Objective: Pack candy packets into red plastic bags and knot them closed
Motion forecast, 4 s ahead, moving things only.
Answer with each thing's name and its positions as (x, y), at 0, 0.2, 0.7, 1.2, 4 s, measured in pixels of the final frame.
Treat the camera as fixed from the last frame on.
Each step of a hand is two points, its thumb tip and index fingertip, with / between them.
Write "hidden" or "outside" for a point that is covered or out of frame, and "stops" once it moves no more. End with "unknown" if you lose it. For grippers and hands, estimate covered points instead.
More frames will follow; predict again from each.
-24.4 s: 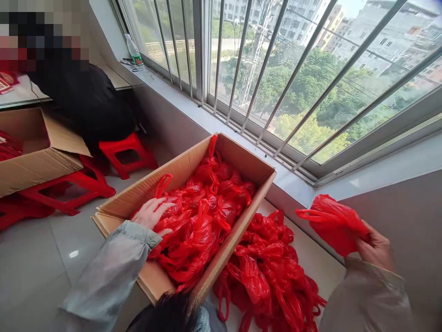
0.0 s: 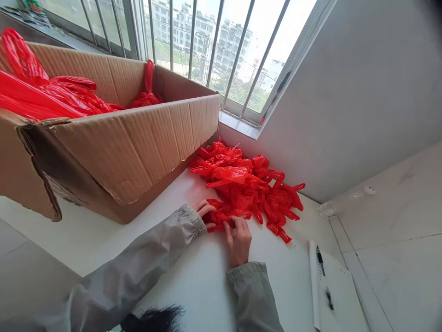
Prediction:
red plastic bag with candy packets: (221, 215) (221, 213) (223, 218) (218, 218) (223, 235)
left hand: (216, 218)/(214, 211) (213, 215)/(210, 209) (203, 203)/(199, 203) (199, 196)/(195, 199) (206, 214)/(212, 208)
right hand: (225, 221)/(226, 218) (231, 220)/(229, 221) (255, 222)/(253, 217) (245, 218)/(244, 215) (227, 246)/(227, 227)

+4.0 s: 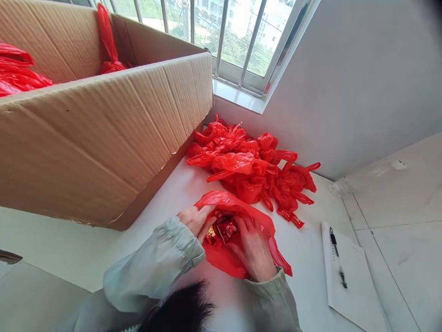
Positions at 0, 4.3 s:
left hand: (210, 215)/(216, 206) (211, 219)/(224, 199)
right hand: (237, 241)/(234, 221) (242, 225)/(236, 224)

